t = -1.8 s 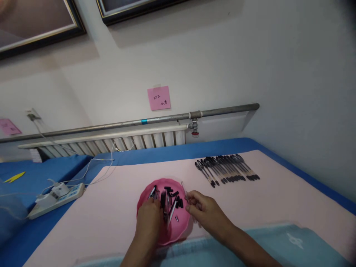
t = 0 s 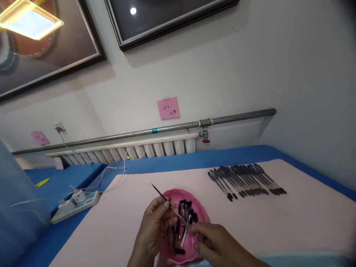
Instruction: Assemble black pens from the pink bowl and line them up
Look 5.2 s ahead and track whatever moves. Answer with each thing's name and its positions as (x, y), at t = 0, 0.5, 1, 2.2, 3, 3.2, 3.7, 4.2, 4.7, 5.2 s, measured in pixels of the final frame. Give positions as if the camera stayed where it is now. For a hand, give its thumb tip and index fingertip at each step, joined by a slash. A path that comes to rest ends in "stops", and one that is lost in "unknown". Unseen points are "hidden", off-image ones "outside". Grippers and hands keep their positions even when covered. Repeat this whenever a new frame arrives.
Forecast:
clear pen barrel: (189, 230) (190, 230) (190, 230) (208, 210) (208, 210) (208, 211) (193, 234) (192, 234) (193, 234) (199, 232)
thin black ink refill: (164, 198) (165, 198) (170, 201) (202, 197) (203, 196) (203, 197) (184, 221) (184, 222) hidden hidden
black pen grip: hidden hidden hidden hidden hidden hidden (168, 202) (173, 206) (178, 207) (188, 215)
left hand: (171, 202)/(167, 202) (172, 202)/(168, 201) (179, 207)/(177, 207) (187, 230)/(192, 234) (178, 249)/(184, 252) (180, 248)/(187, 252) (168, 202)/(166, 197) (174, 205)/(172, 201) (181, 207)/(178, 202) (189, 212)/(186, 210)
right hand: (198, 243)/(195, 248) (199, 243)/(196, 248) (199, 241)/(195, 244) (206, 212)/(204, 214) (206, 211)/(204, 213) (206, 212)/(204, 213) (199, 243)/(199, 248) (199, 243)/(199, 250) (196, 241)/(195, 245) (196, 234)/(197, 239)

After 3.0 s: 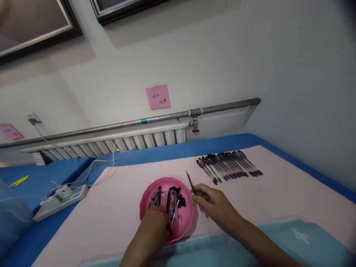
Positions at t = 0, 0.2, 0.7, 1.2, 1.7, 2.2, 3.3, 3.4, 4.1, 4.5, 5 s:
clear pen barrel: (195, 194) (195, 195) (180, 216) (180, 217) (181, 216) (186, 215) (197, 193) (195, 196) (183, 213) (184, 211) (183, 209)
thin black ink refill: (190, 182) (190, 182) (172, 205) (172, 206) hidden hidden hidden hidden hidden hidden hidden
black pen grip: hidden hidden (156, 190) (161, 193) (166, 194) (176, 200) (191, 179) (188, 182) (174, 203) (174, 200) (174, 198)
small silver pen tip: (180, 217) (180, 217) hidden hidden hidden hidden hidden (176, 203) (163, 191) (169, 193) (168, 191)
left hand: (167, 231)/(172, 232) (169, 230)/(175, 232) (157, 190)/(155, 185) (162, 192)/(160, 188) (169, 193)/(166, 189) (177, 197)/(174, 195) (177, 208)/(180, 211) (174, 203)/(177, 203) (164, 190)/(164, 188) (168, 191)/(167, 189) (169, 191)/(168, 190)
right hand: (193, 195)/(191, 197) (193, 195)/(191, 197) (186, 223)/(185, 227) (185, 224)/(186, 229) (183, 222)/(182, 225) (182, 217)/(184, 220) (194, 192)/(192, 195) (191, 196)/(189, 198) (184, 218)/(184, 223) (183, 214)/(185, 217) (183, 211)/(182, 216)

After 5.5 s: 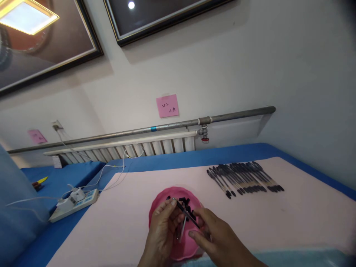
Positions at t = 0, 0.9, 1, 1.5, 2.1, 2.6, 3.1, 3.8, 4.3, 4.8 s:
clear pen barrel: (195, 222) (197, 223) (198, 223) (205, 204) (208, 201) (208, 202) (209, 202) (209, 206) stops
black pen grip: (182, 208) (183, 209) (184, 209) (196, 190) (202, 186) (202, 185) (211, 186) (219, 191) stops
small silver pen tip: (175, 201) (177, 202) (178, 202) (192, 183) (199, 178) (199, 178) (212, 178) (223, 185) (224, 186) (225, 188)
left hand: (177, 200)/(176, 200) (178, 199)/(176, 200) (179, 200)/(177, 201) (181, 202)/(183, 202) (185, 215)/(187, 217) (187, 220)/(194, 223) (195, 223)/(191, 222) (201, 225)/(196, 224) (199, 221)/(194, 219) (193, 208)/(199, 227)
right hand: (194, 227)/(192, 222) (195, 222)/(196, 230) (195, 225)/(196, 229) (205, 204)/(204, 212) (208, 200)/(208, 211) (207, 201)/(207, 210) (207, 201)/(211, 210) (208, 204)/(207, 209) (206, 202)/(208, 208) (205, 202)/(207, 210)

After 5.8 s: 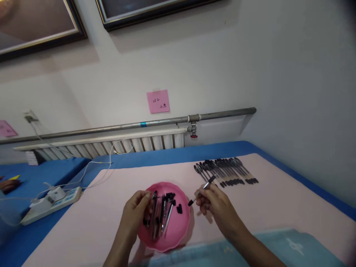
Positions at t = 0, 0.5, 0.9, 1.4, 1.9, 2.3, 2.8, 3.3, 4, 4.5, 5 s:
clear pen barrel: (201, 191) (199, 193) (187, 219) (176, 219) (172, 211) (198, 182) (202, 180) stops
black pen grip: (211, 179) (207, 180) (178, 198) (170, 210) hidden hidden hidden hidden hidden hidden hidden
small black end plug: (190, 202) (191, 208) (196, 243) hidden hidden hidden hidden (209, 190) stops
clear and black pen cap: hidden hidden (160, 195) (159, 194) (159, 195) (191, 173) (195, 171) stops
left hand: (151, 191)/(153, 199) (153, 204)/(154, 206) (161, 197)/(160, 192) (163, 196)/(161, 194) (164, 195)/(162, 196) (168, 197)/(166, 193) (166, 199)/(165, 195) (154, 207)/(157, 209) (159, 205)/(158, 203) (158, 208)/(158, 215) (181, 214)/(183, 217)
right hand: (200, 188)/(200, 193) (197, 190)/(199, 197) (184, 215)/(190, 222) (181, 226)/(189, 233) (180, 220)/(181, 221) (205, 191)/(205, 196) (207, 184)/(209, 191) (198, 201)/(204, 210) (199, 202)/(204, 210) (199, 201)/(204, 210) (184, 204)/(184, 213)

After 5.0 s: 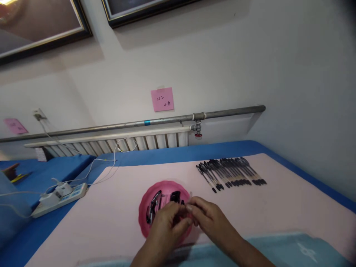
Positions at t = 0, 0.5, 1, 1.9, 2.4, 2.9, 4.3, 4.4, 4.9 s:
clear pen barrel: (188, 208) (197, 205) (196, 222) (184, 221) (184, 220) (183, 220) (203, 199) (204, 197) (202, 196)
thin black ink refill: hidden hidden (161, 189) (161, 188) (163, 188) (163, 188) (205, 181) stops
left hand: (186, 213)/(188, 216) (169, 216)/(167, 212) (166, 196)/(164, 203) (170, 194)/(165, 194) (170, 193)/(166, 194) (171, 193)/(167, 195) (165, 205)/(169, 206) (166, 208)/(171, 210) (169, 220)/(175, 220)
right hand: (189, 204)/(189, 212) (196, 195)/(198, 205) (190, 206)/(192, 217) (183, 222)/(187, 233) (183, 224)/(187, 234) (183, 223)/(186, 234) (201, 186)/(199, 194) (202, 186)/(199, 192) (201, 190)/(199, 190)

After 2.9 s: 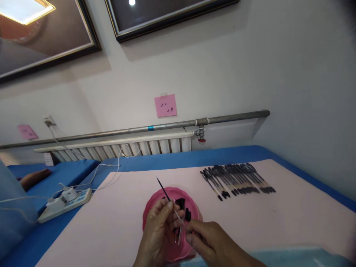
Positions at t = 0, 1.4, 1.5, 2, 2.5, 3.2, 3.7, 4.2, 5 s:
clear pen barrel: (188, 230) (208, 208) (208, 206) (206, 205) (207, 204) (206, 206) (204, 216) (192, 229) (194, 228)
thin black ink refill: (167, 196) (209, 189) (211, 188) (209, 188) (208, 188) (207, 189) (200, 195) (185, 218) hidden
black pen grip: hidden hidden hidden hidden hidden hidden (186, 210) (175, 205) (180, 206)
left hand: (174, 201)/(171, 202) (169, 213)/(173, 215) (170, 217)/(175, 219) (173, 229)/(179, 230) (171, 217)/(175, 223) (187, 216)/(188, 216) (186, 206)/(186, 208) (173, 202)/(169, 199) (180, 206)/(178, 202)
right hand: (187, 233)/(191, 245) (206, 194)/(204, 202) (207, 193)/(204, 200) (205, 198)/(203, 198) (204, 200)/(203, 198) (203, 201)/(202, 199) (200, 210)/(197, 208) (193, 234)/(195, 240) (193, 229)/(193, 227)

